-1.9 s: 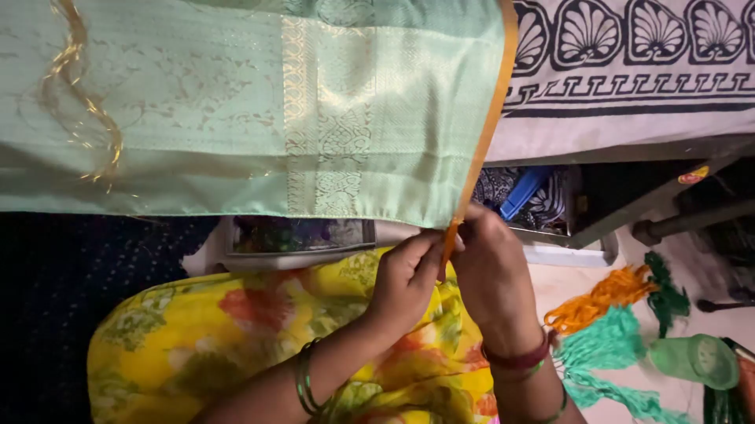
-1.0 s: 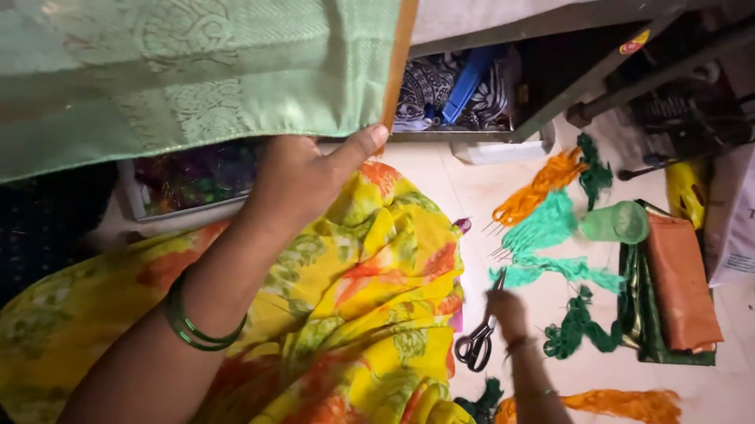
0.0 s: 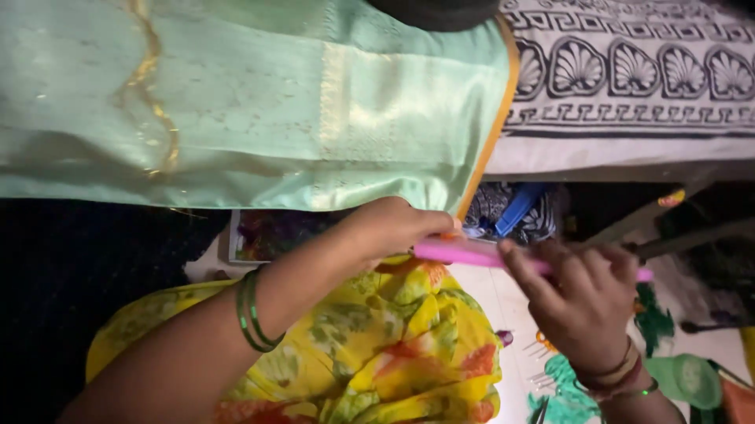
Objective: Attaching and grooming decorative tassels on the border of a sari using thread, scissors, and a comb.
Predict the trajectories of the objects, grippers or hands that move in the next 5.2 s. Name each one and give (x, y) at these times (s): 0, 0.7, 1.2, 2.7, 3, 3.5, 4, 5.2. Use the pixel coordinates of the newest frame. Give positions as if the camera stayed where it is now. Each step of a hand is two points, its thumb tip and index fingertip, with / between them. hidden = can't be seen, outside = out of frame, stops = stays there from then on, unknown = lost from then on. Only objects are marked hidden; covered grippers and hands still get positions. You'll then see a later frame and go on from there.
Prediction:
mint green sari with orange border: (260, 108) (246, 125) (256, 117) (278, 142) (277, 126) (256, 119) (259, 119) (190, 111)
pink comb: (525, 257) (476, 285) (403, 377) (390, 365) stops
length of orange silk thread: (451, 233) (434, 254) (407, 313) (448, 309) (442, 305) (437, 280) (453, 258) (440, 293)
left hand: (449, 227)/(443, 247) (444, 244)/(431, 254) (441, 250)/(448, 255) (427, 241)/(434, 249) (444, 252)/(453, 260) (442, 259)/(422, 255) (451, 261)/(445, 256) (467, 236)/(469, 234)
right hand: (536, 268)/(509, 244) (497, 273)/(485, 261) (406, 395)/(406, 387) (494, 358)/(487, 348) (486, 317)/(488, 303) (460, 246)/(442, 247) (463, 234)/(450, 241) (481, 258)/(470, 255)

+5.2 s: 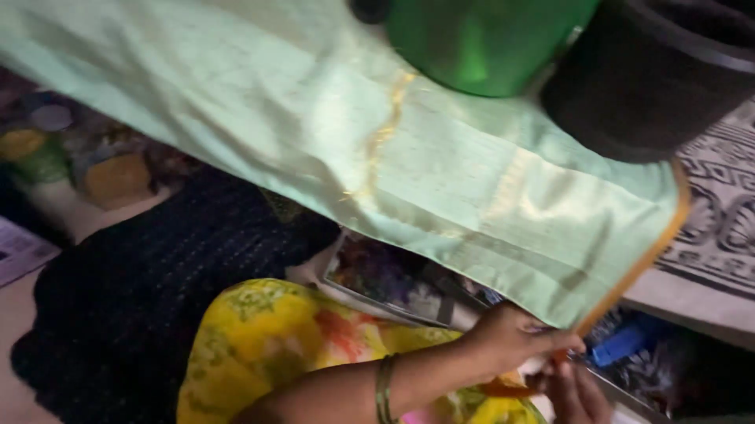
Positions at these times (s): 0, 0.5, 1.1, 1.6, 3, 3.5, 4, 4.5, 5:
mint green sari with orange border: (366, 147) (393, 134) (366, 140) (403, 171) (405, 164) (405, 160) (402, 156) (387, 157) (392, 154)
length of orange silk thread: (513, 389) hidden hidden (506, 371) (511, 364) (505, 357) hidden hidden hidden
single strand of gold thread: hidden hidden (468, 307) hidden (517, 378) (572, 356) (606, 372) (585, 363) (566, 356)
left hand: (573, 342)/(572, 341) (562, 330)/(552, 333) (565, 333)/(560, 329) (548, 343)/(541, 345) (547, 337)/(543, 345) (543, 332)/(533, 331) (556, 351)/(548, 311) (526, 339)/(528, 339) (528, 347)/(545, 327)
right hand: (566, 372)/(553, 364) (460, 250)/(454, 225) (484, 348)/(479, 345) outside (517, 394)/(532, 381) outside/(687, 398) (629, 397)/(642, 340) (513, 317)/(476, 255) (533, 314)/(502, 245)

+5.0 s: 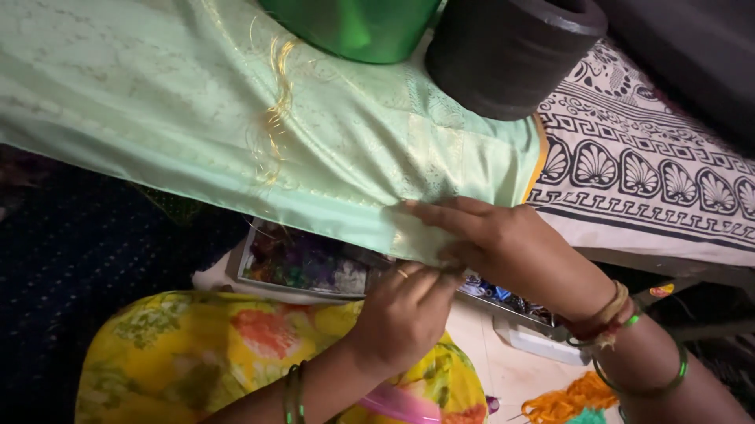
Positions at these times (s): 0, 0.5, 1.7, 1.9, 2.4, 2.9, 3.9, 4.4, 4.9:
mint green sari with orange border: (283, 130) (286, 141) (289, 136) (283, 132) (287, 139) (300, 137) (303, 141) stops
length of orange silk thread: hidden (434, 321) hidden hidden (434, 285) (441, 287) (454, 291) (451, 294) (460, 291)
left hand: (446, 290)/(457, 269) (450, 292)/(450, 294) (454, 285)/(454, 275) (448, 283)/(449, 285) (442, 287)/(443, 283) (453, 291)/(461, 282) (457, 293)/(452, 290) (459, 300)/(442, 294) (455, 292)/(448, 289)
right hand: (445, 260)/(408, 203) (479, 286)/(487, 260) (466, 265)/(451, 248) (472, 285)/(475, 257) (501, 306)/(484, 290) (472, 272)/(464, 260) (476, 298)/(473, 293) (468, 290)/(462, 291) (471, 291)/(468, 293)

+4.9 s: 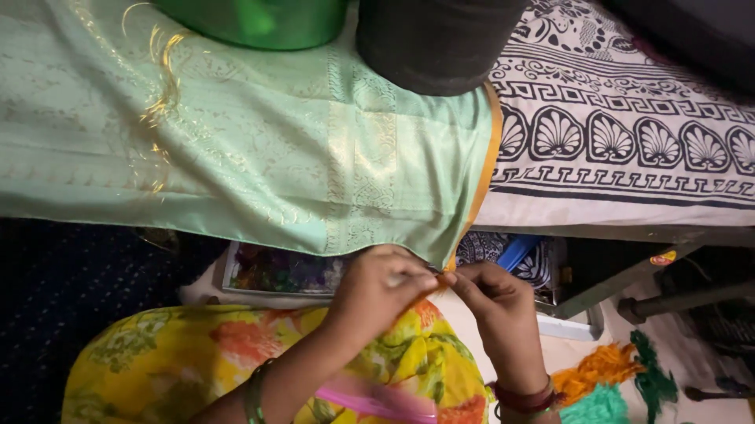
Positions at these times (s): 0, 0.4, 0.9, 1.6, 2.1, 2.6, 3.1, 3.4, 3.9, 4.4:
length of orange silk thread: (439, 281) (412, 303) (427, 295) (427, 298) (426, 301) (434, 295) (440, 291) (440, 288) (436, 288) hidden
left hand: (432, 284)/(427, 281) (445, 294)/(436, 292) (448, 298)/(445, 291) (433, 296)/(431, 287) (437, 311)/(441, 305) (446, 309)/(456, 290) (442, 283)/(437, 279) (425, 288)/(433, 282) (423, 263)/(419, 265) (452, 286)/(453, 279)
right hand: (453, 280)/(451, 282) (450, 282)/(451, 280) (470, 303)/(459, 289) (460, 293)/(453, 279) (468, 266)/(470, 263) (466, 298)/(464, 293) (469, 292)/(468, 283) (475, 290)/(469, 281) (479, 304)/(457, 286) (475, 299)/(474, 289)

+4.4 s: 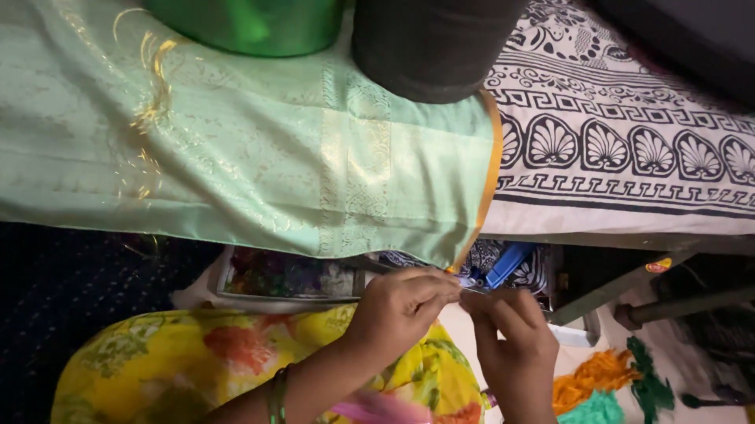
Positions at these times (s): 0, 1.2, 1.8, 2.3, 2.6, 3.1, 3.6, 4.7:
black-handled scissors: hidden hidden hidden outside outside outside (525, 400) (471, 385)
length of orange silk thread: hidden (432, 300) (433, 304) (423, 276) (408, 256) (418, 265) (439, 282) (411, 295)
single strand of gold thread: (467, 289) hidden (449, 296) hidden hidden hidden hidden hidden
left hand: (449, 295)/(450, 288) (448, 307)/(446, 301) (426, 274)/(423, 274) (419, 288)/(418, 286) (412, 271)/(410, 268) (425, 280)/(418, 278) (433, 298)/(427, 298) (325, 323)/(319, 311)
right hand: (472, 308)/(471, 298) (462, 309)/(461, 299) (470, 288)/(479, 294) (443, 329)/(440, 321) outside outside outside outside

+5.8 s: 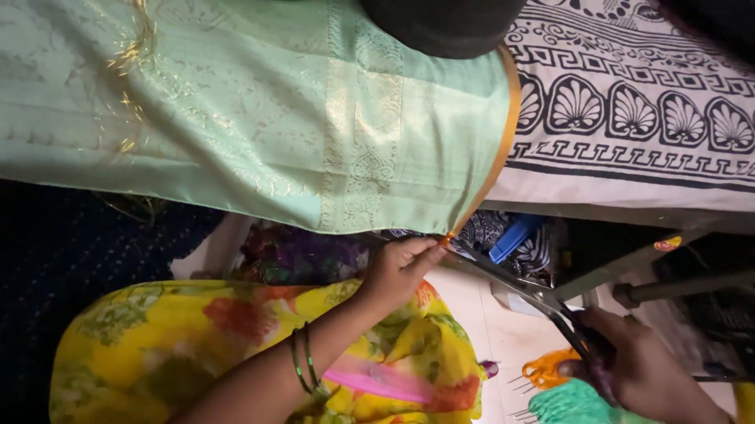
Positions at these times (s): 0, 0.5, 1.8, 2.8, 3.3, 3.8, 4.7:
black-handled scissors: (540, 300) (500, 277) (369, 404) (345, 399) hidden hidden hidden
length of orange silk thread: (434, 253) (428, 257) (421, 284) (476, 279) (403, 324) (490, 334) (541, 359)
left hand: (440, 253)/(447, 251) (433, 255)/(438, 260) (415, 257)/(424, 264) (299, 269)/(296, 271) (387, 355)/(396, 309) (353, 338)/(346, 335) (377, 314)/(368, 311)
right hand: (563, 368)/(582, 325) (523, 337)/(538, 281) (439, 414)/(433, 380) (483, 275)/(479, 260) (393, 327)/(423, 302) (658, 316)/(649, 311) (707, 339)/(652, 368)

